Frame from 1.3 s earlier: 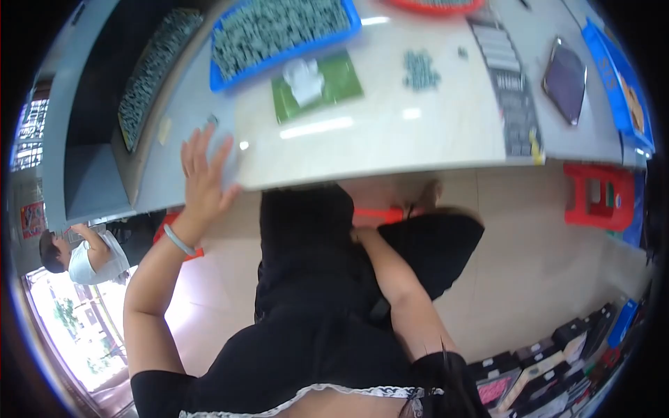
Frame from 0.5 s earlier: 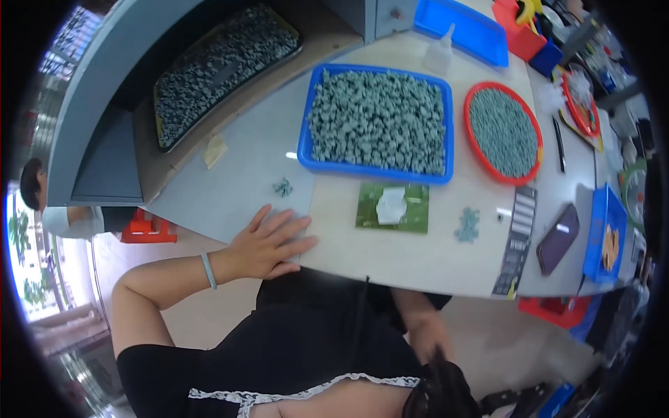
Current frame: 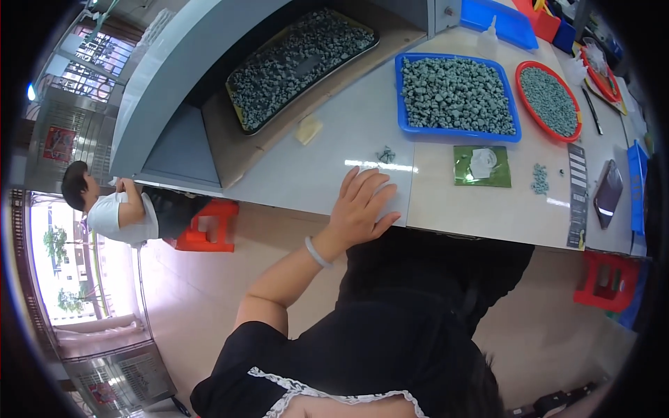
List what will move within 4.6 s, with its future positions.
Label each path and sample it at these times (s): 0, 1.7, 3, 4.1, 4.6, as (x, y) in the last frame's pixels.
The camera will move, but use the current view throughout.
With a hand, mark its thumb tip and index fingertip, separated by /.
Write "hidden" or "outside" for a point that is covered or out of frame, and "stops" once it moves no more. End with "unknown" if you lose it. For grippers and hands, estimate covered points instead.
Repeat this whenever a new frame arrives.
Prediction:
small grey-green cone-shaped plastic part: hidden hidden (419, 168) (477, 193) (472, 186)
tiny grey-green plastic peg: hidden hidden (537, 196) (479, 194) (478, 180)
left hand: (396, 211)/(392, 185) (406, 151)/(408, 144) (416, 171)/(418, 165) (475, 190)/(474, 193) (468, 186)/(470, 188)
right hand: (297, 224)/(310, 210) (602, 215)/(603, 203) (541, 199)/(542, 197) (478, 198)/(481, 193) (481, 179)/(486, 174)

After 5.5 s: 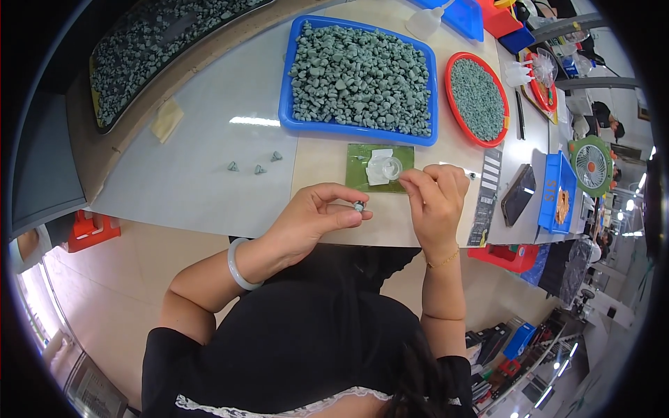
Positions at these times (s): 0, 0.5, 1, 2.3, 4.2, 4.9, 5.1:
small grey-green cone-shaped plastic part: (359, 207) (370, 212) (369, 220) hidden hidden hidden hidden
small grey-green cone-shaped plastic part: (276, 157) (276, 157) (276, 157) (293, 154) (387, 231) (381, 224) (369, 212)
tiny grey-green plastic peg: (397, 180) (377, 216) (373, 222) hidden hidden hidden hidden
tiny grey-green plastic peg: hidden hidden hidden (485, 192) hidden hidden (453, 197)
left hand: (357, 214)/(364, 199) (366, 220)/(367, 205) (364, 227)/(366, 213) (343, 161)/(347, 153) (458, 297)/(456, 291) (422, 263)/(425, 252) (407, 240)/(410, 221)
right hand: (404, 182)/(408, 178) (376, 217)/(383, 213) (377, 224)/(378, 224) (490, 199)/(492, 195) (484, 316)/(489, 307) (447, 248)/(456, 249) (456, 199)/(464, 200)

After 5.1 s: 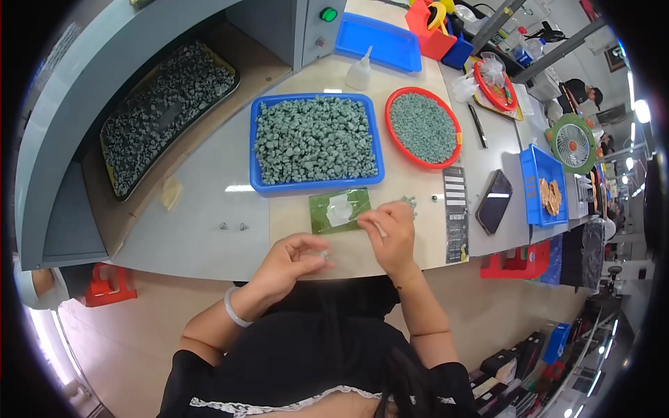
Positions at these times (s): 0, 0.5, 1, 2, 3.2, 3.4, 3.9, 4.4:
small grey-green cone-shaped plastic part: (325, 255) (309, 244) (308, 242) (311, 256) hidden hidden hidden hidden
tiny grey-green plastic peg: (358, 219) (344, 218) (338, 220) (314, 259) hidden hidden hidden hidden
left hand: (322, 260)/(324, 246) (308, 248)/(312, 237) (304, 245)/(307, 235) (308, 258)/(307, 253) (453, 286)/(473, 279) (470, 309)/(490, 305) (499, 292)/(510, 294) (497, 275)/(501, 277)
right hand: (363, 221)/(366, 219) (351, 220)/(354, 216) (345, 223)/(348, 219) (323, 261)/(316, 254) (415, 333)/(416, 330) (419, 327)/(419, 324) (448, 325)/(447, 324) (457, 318)/(458, 311)

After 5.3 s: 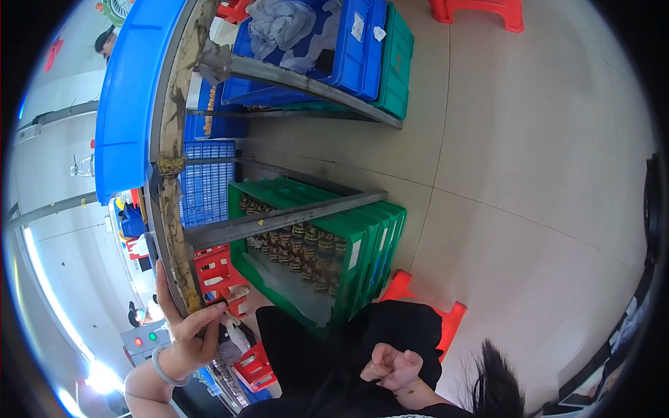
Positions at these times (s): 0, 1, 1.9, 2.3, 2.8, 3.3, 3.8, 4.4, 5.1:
left hand: (211, 311)/(222, 311) (211, 311)/(220, 313) (203, 329)/(216, 329) (193, 343)/(204, 344) (180, 375)/(185, 377) (159, 396)/(157, 401) unknown
right hand: (413, 352)/(375, 364) (401, 350)/(365, 360) (401, 363)/(363, 370) (382, 369)/(343, 375) (362, 388)/(326, 394) (314, 415)/(282, 415) outside/(268, 414) (251, 411)/(246, 400) (260, 397)/(258, 392)

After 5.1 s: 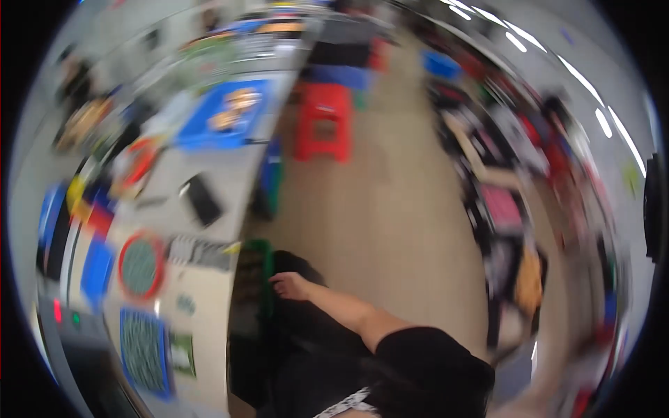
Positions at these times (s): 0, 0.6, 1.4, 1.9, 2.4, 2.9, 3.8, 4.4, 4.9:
small grey-green cone-shaped plastic part: (198, 413) (198, 413) (198, 413) (198, 413) (198, 413) (199, 400) (204, 372) (188, 374) (194, 368)
right hand: (274, 278)/(268, 282) (300, 294)/(293, 299) (451, 281)/(457, 280) (288, 133)/(304, 118) (205, 240)/(201, 235) (186, 279)/(183, 276) (169, 305)/(164, 303) (167, 381)/(162, 378) (175, 375)/(169, 372)

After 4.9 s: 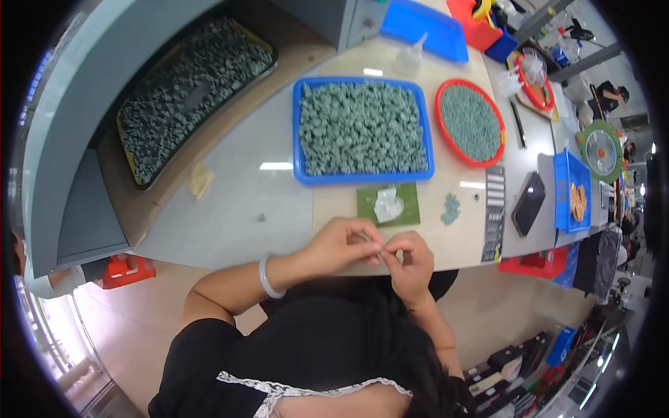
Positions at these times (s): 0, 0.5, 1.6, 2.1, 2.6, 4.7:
small grey-green cone-shaped plastic part: (379, 253) (374, 249) (362, 220) (368, 222) (366, 225) hidden
tiny grey-green plastic peg: hidden (376, 251) (394, 214) (379, 230) (369, 230) hidden
left hand: (377, 245)/(379, 247) (376, 241)/(374, 247) (362, 228)/(364, 212) (364, 231)/(366, 216) (364, 234)/(365, 221) (358, 287)/(354, 284)
right hand: (381, 250)/(388, 247) (377, 249)/(384, 247) (400, 217)/(403, 212) (383, 233)/(388, 226) (375, 234)/(373, 226) (509, 328)/(510, 334)

